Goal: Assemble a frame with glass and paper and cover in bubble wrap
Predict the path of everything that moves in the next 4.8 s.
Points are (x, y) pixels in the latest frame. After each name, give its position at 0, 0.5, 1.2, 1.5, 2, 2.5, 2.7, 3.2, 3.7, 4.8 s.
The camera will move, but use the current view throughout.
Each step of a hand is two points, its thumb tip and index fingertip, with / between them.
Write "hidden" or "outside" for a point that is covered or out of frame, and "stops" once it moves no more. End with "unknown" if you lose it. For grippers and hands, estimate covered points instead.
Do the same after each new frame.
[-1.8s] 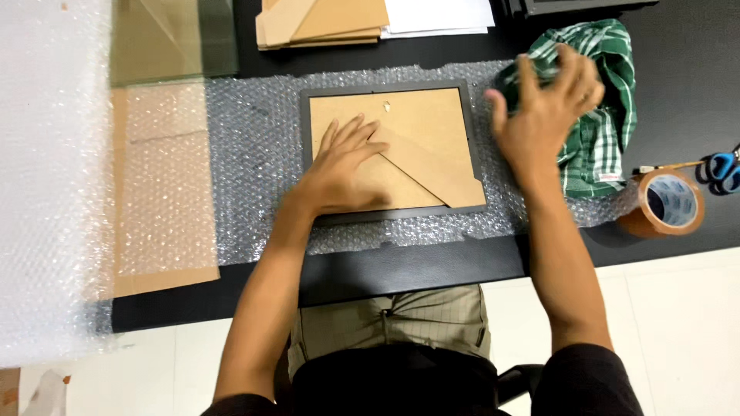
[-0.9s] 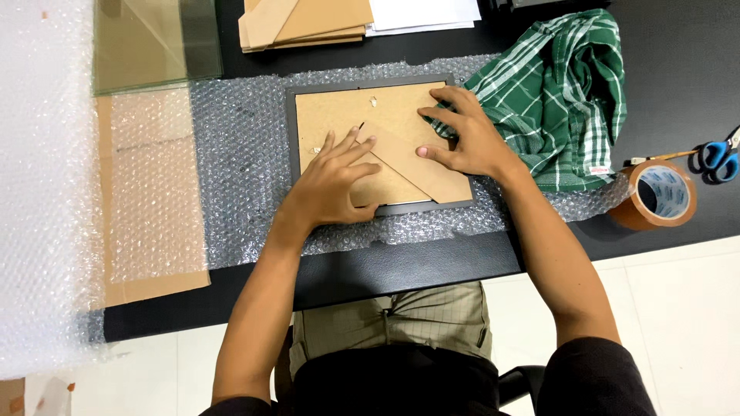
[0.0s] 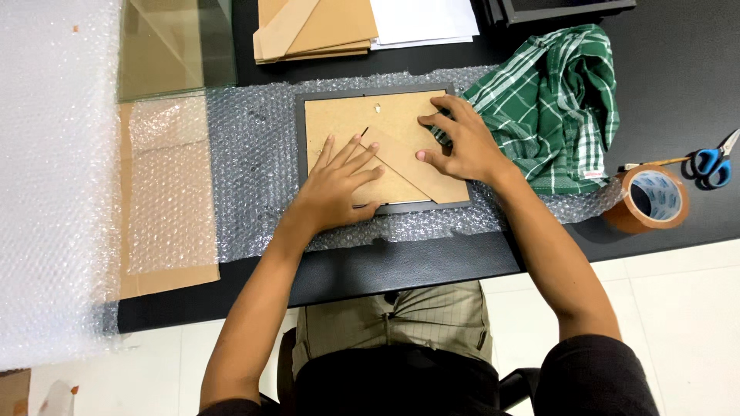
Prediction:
left hand: (378, 207)/(383, 174) (377, 206)/(384, 173) (378, 205)/(383, 163) (377, 206)/(384, 162) (376, 206)/(384, 169) (377, 207)/(383, 169) (379, 207)/(382, 171) (383, 182)/(376, 164) (393, 159)/(378, 116) (392, 158)/(364, 114)
right hand: (417, 157)/(420, 121) (484, 100)/(473, 97) (440, 132)/(453, 129) (442, 140)/(456, 127) (447, 141)/(454, 134) (444, 144)/(454, 133) (442, 144)/(448, 133) (461, 134)/(457, 120) (395, 115)/(388, 108) (370, 105)/(363, 104)

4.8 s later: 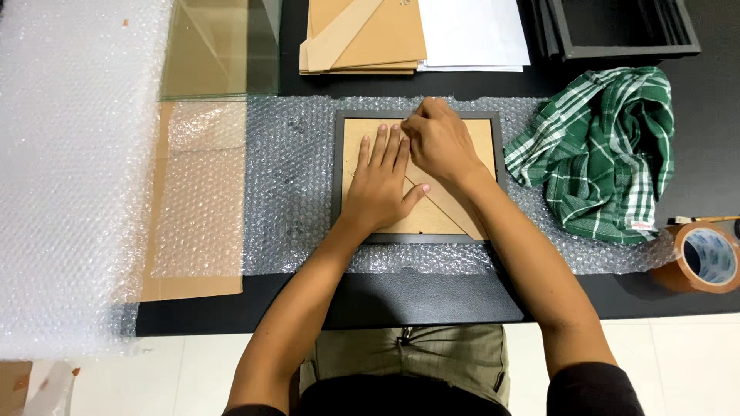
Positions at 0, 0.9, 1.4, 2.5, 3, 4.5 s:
left hand: (431, 188)/(407, 140) (325, 147)/(347, 150) (328, 150)/(349, 151) (432, 198)/(441, 185) (430, 200)/(441, 185) (413, 187)/(416, 184)
right hand: (413, 131)/(406, 130) (345, 166)/(348, 165) (355, 164)/(355, 160) (486, 171)/(487, 174) (494, 168)/(492, 170) (420, 226)/(422, 217)

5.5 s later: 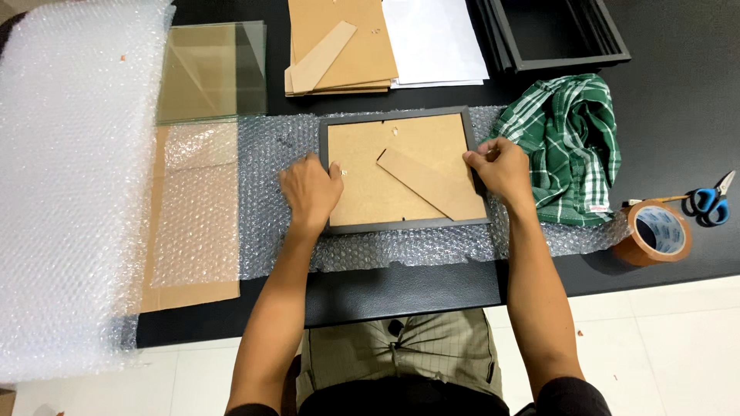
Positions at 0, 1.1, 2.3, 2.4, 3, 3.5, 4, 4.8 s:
black picture frame with brown backing board: (401, 170) (415, 112) (411, 119) (408, 125) (395, 177) (393, 181) (389, 187) (392, 180)
strip of clear bubble wrap: (382, 191) (382, 191) (382, 191) (382, 191) (382, 191) (382, 191) (403, 201) (377, 196)
green plaid cloth: (562, 147) (562, 147) (562, 147) (562, 147) (562, 147) (604, 135) (566, 144) (566, 144)
left hand: (334, 164)/(320, 168) (336, 143)/(315, 110) (332, 149)/(313, 121) (328, 149)/(313, 120) (333, 188)/(314, 172) (336, 193)/(314, 173) (443, 224)/(440, 180) (375, 153)/(383, 134)
right hand: (469, 156)/(480, 154) (499, 121)/(522, 89) (505, 129)/(515, 116) (499, 130)/(508, 112) (460, 165)/(468, 159) (540, 138)/(573, 128) (546, 166)/(576, 167) (384, 213)/(378, 149)

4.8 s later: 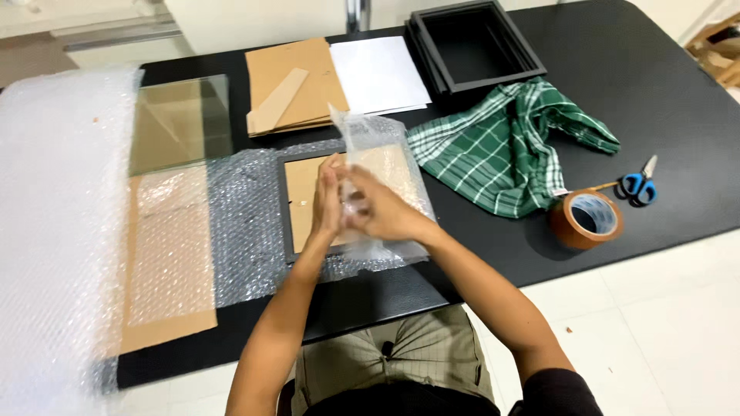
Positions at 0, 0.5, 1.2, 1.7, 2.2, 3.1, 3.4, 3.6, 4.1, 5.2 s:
strip of clear bubble wrap: (335, 208) (315, 213) (315, 216) (313, 206) (321, 201) (360, 200) (371, 198) (379, 193) (380, 183) (352, 188)
green plaid cloth: (509, 144) (509, 144) (509, 144) (509, 144) (509, 144) (509, 144) (529, 136) (549, 130) (578, 126) (561, 120)
left hand: (328, 170)/(338, 155) (325, 191)/(304, 155) (269, 192)/(257, 179) (160, 248)/(141, 232) (216, 183)/(204, 164) (376, 201)/(356, 172) (441, 189)/(436, 165) (462, 178)/(458, 155) (450, 171)/(440, 149) (344, 202)/(320, 173)
right hand: (343, 222)/(330, 166) (358, 207)/(358, 186) (317, 214)/(327, 178) (196, 235)/(206, 227) (298, 157)/(299, 159) (402, 165)/(407, 150) (453, 157)/(465, 151) (502, 145)/(525, 149) (512, 123)/(542, 117) (406, 168)/(401, 138)

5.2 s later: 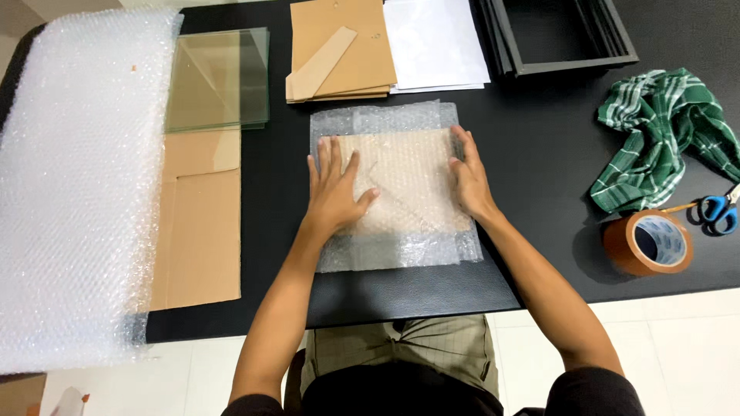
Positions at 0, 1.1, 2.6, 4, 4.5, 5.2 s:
left hand: (380, 192)/(358, 155) (356, 192)/(342, 152) (351, 112)/(349, 111) (422, 227)/(416, 170) (428, 229)/(418, 170) (332, 178)/(314, 153)
right hand: (453, 163)/(453, 127) (436, 204)/(435, 161) (442, 199)/(429, 165) (449, 182)/(446, 154) stops

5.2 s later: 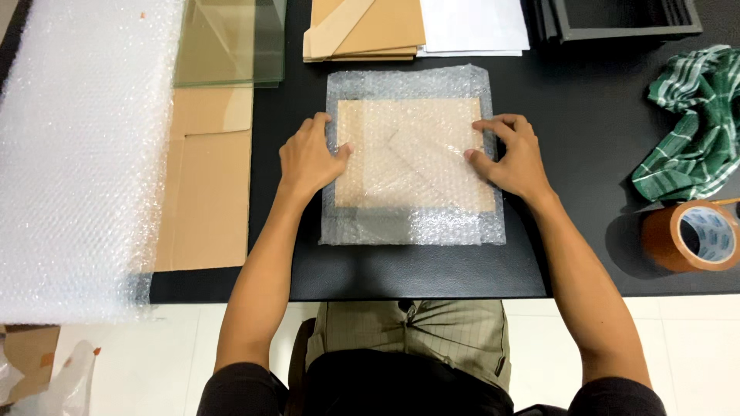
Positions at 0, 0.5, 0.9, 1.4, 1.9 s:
left hand: (347, 147)/(329, 120) (350, 148)/(345, 122) (382, 162)/(375, 125) (359, 140)/(354, 108) (355, 145)/(353, 107)

